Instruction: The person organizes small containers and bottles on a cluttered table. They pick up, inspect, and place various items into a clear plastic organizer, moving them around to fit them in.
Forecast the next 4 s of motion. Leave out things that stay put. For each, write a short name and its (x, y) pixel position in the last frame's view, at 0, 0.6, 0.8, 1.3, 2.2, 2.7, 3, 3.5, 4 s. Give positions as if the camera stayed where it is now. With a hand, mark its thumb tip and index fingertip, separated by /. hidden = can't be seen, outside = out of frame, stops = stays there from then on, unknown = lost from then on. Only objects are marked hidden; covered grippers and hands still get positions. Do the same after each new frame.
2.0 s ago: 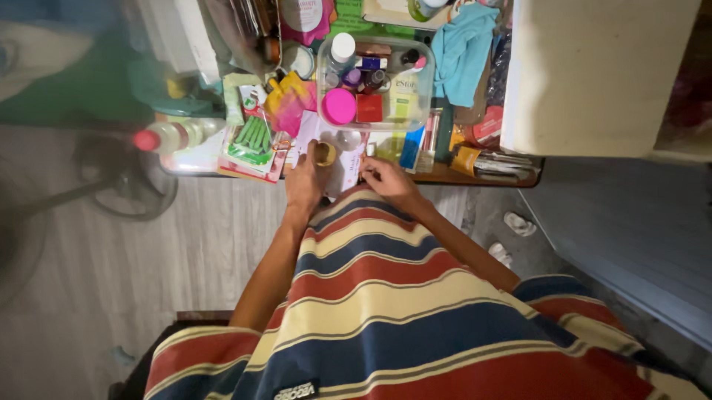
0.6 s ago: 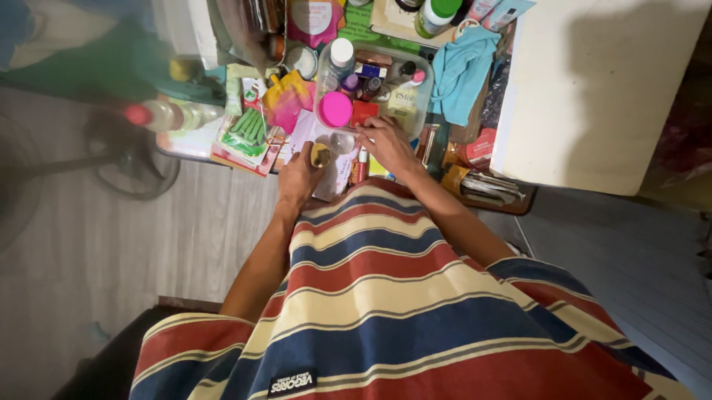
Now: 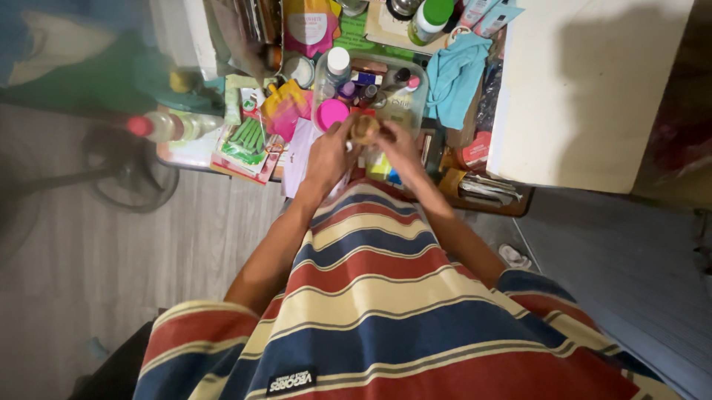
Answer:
small jar with gold lid: (364, 129) (368, 119) stops
small clear round container: (344, 148) (344, 148) (344, 148) (341, 153) (345, 117) (346, 116) (339, 111) stops
pale pink flat packet: (305, 156) (305, 156) (305, 156) (305, 156) (305, 156) (305, 156) (305, 156) (342, 173) (338, 178)
small red bottle with white cap: (365, 167) (365, 167) (365, 167) (365, 167) (365, 167) (365, 167) (365, 167) (378, 172) (380, 168)
left hand: (360, 150)/(356, 112) (334, 163)/(334, 149) (329, 166)/(327, 152) (320, 174)/(319, 154) (325, 154)/(330, 120) (330, 152)/(330, 120) (309, 170)/(310, 151) (311, 197)/(297, 184) (303, 197)/(301, 187)
right hand: (369, 134)/(374, 124) (371, 119)/(373, 118) (389, 119)/(393, 111) (345, 169)/(351, 153) (338, 126)/(350, 128) (348, 129)/(352, 126) (385, 168)/(384, 164) (369, 176)/(380, 168) (373, 171)/(384, 162)

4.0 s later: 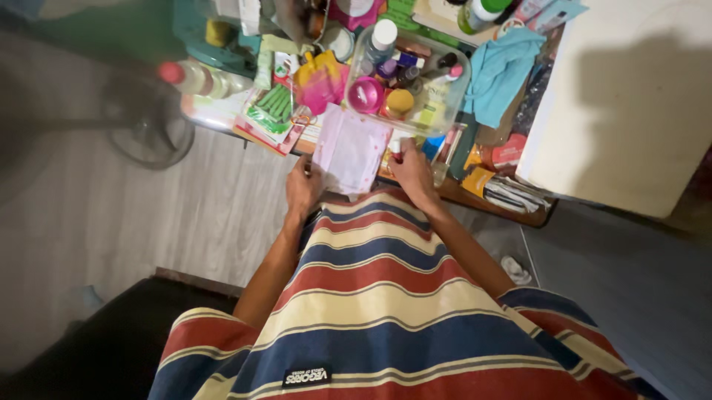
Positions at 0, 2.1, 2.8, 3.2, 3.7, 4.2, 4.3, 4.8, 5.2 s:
pale pink flat packet: (352, 151) outside stops
pink bottle with white cap: hidden hidden (474, 92) (420, 108) (398, 120) (442, 111) (458, 105) (422, 98) (423, 101)
small red bottle with white cap: (396, 152) (403, 129) stops
left hand: (314, 168)/(313, 158) (337, 89)/(345, 67) (351, 109)/(358, 86) (406, 132)/(410, 99) (388, 144)/(391, 116) (388, 140)/(391, 119) (376, 141)/(379, 124) (349, 151)/(349, 143) (347, 156)/(347, 151)
right hand: (389, 156)/(401, 149) outside (455, 112)/(469, 85) (412, 128)/(422, 93) (404, 137)/(405, 103) (433, 139)/(450, 110) (445, 135)/(465, 107) (416, 120)/(426, 94) (416, 121)/(430, 95)

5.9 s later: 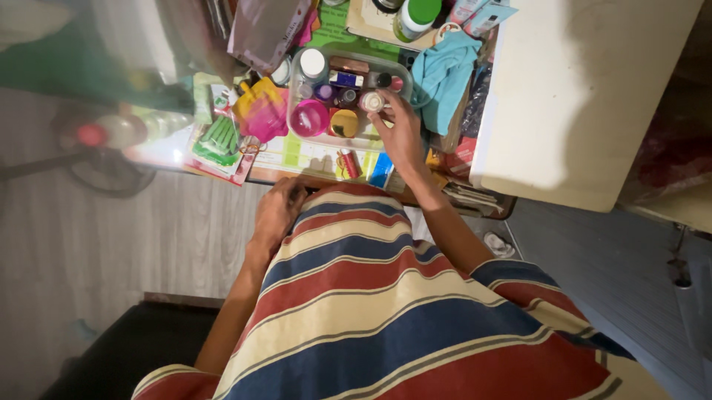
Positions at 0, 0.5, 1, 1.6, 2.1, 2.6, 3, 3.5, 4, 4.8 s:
pink bottle with white cap: (372, 102) (373, 97) (398, 83) stops
slim tube with pink cap: hidden hidden hidden hidden hidden hidden (407, 144) (420, 154) (392, 105) (394, 102)
left hand: (303, 193)/(303, 186) (304, 193)/(303, 188) (306, 196)/(306, 185) (307, 194)/(309, 185) (309, 190)/(311, 184) (303, 193)/(306, 185) (302, 191)/(305, 183) (312, 189)/(316, 180) stops
right hand: (369, 115)/(378, 89) (373, 111)/(385, 97) (373, 122)/(371, 105) (383, 132)/(388, 113) (403, 140)/(405, 138) (402, 151)/(403, 137) (402, 159)/(405, 146) (430, 159)/(431, 149) (403, 111)/(406, 99) (400, 105)/(405, 93)

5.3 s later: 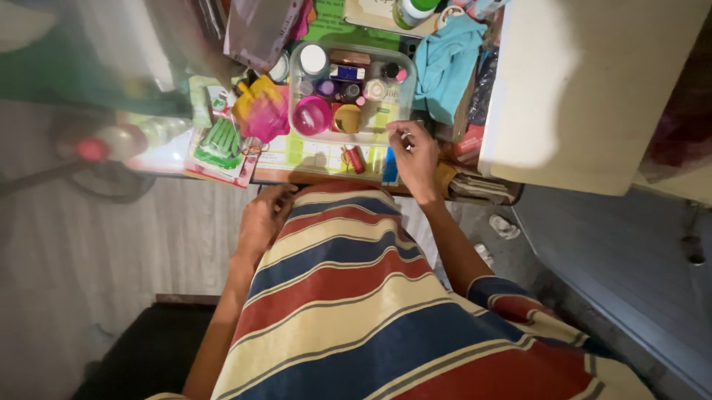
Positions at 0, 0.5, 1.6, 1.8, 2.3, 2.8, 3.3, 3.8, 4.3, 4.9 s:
bottle with coral cap: hidden hidden hidden hidden hidden hidden (430, 99) (411, 84) (409, 83) (402, 83)
left hand: (292, 200)/(292, 186) (290, 202)/(292, 190) (328, 155)/(336, 145) (330, 138)/(336, 128) (308, 142)/(311, 130) (317, 134)/(320, 128) (321, 147)/(322, 141) (316, 168)/(316, 162) (331, 179)/(327, 173) (326, 187)/(322, 177)
right hand: (392, 133)/(389, 123) (366, 124)/(360, 106) (406, 26)/(407, 17) outside unknown

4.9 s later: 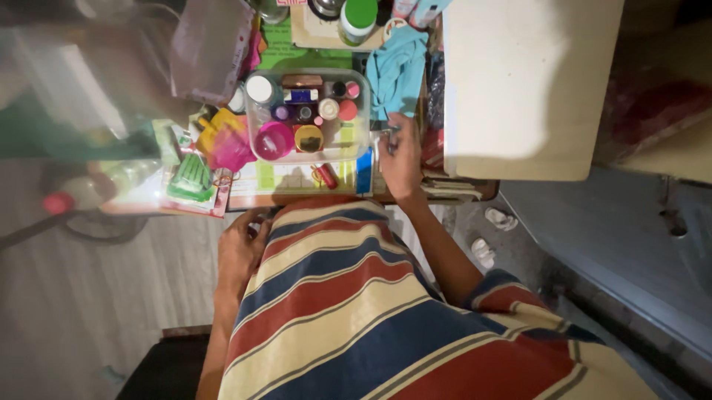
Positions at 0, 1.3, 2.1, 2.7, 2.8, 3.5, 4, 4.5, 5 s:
left hand: (269, 220)/(266, 210) (247, 232)/(249, 222) (248, 217)/(237, 188) (182, 210)/(181, 201) (177, 209)/(176, 201) (184, 208)/(154, 188) (188, 191)/(172, 178) (195, 153)/(190, 147) (228, 165)/(225, 161)
right hand: (380, 139)/(387, 119) (339, 171)/(342, 171) (258, 173)/(243, 176) (282, 190)/(280, 191) (283, 197)/(281, 195) (252, 213)/(252, 207) (269, 206)/(267, 201) (331, 200)/(329, 198) (338, 180)/(344, 172)

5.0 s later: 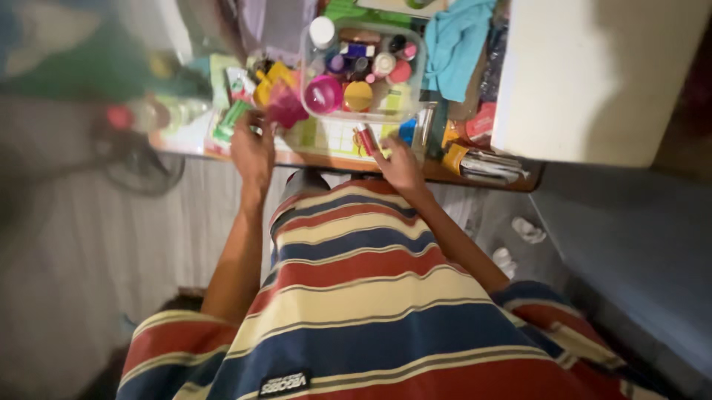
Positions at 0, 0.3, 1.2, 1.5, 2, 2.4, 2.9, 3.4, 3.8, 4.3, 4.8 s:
pale pink flat packet: (270, 24) (270, 24) (270, 24) (270, 24) outside outside outside outside outside outside hidden
small red bottle with white cap: (368, 139) (353, 125) hidden hidden (382, 112) (382, 112) (382, 112) (382, 112) hidden hidden hidden
clear pack of green sticks: (231, 122) (244, 105) (244, 105) (244, 105) (244, 105) (244, 105) (244, 105) (244, 105) (244, 105) (244, 105) hidden
left hand: (265, 120)/(261, 116) (313, 171)/(315, 164) (352, 153)/(352, 115) (334, 125)/(314, 72) (284, 129)/(274, 105) (256, 129)/(255, 110) (303, 94)/(305, 82) (359, 47)/(363, 33) (370, 28)/(376, 10) outside outside
right hand: (372, 152)/(379, 144) (349, 129)/(354, 112) (351, 111)/(339, 114) (363, 87)/(330, 86) outside outside outside outside outside outside outside

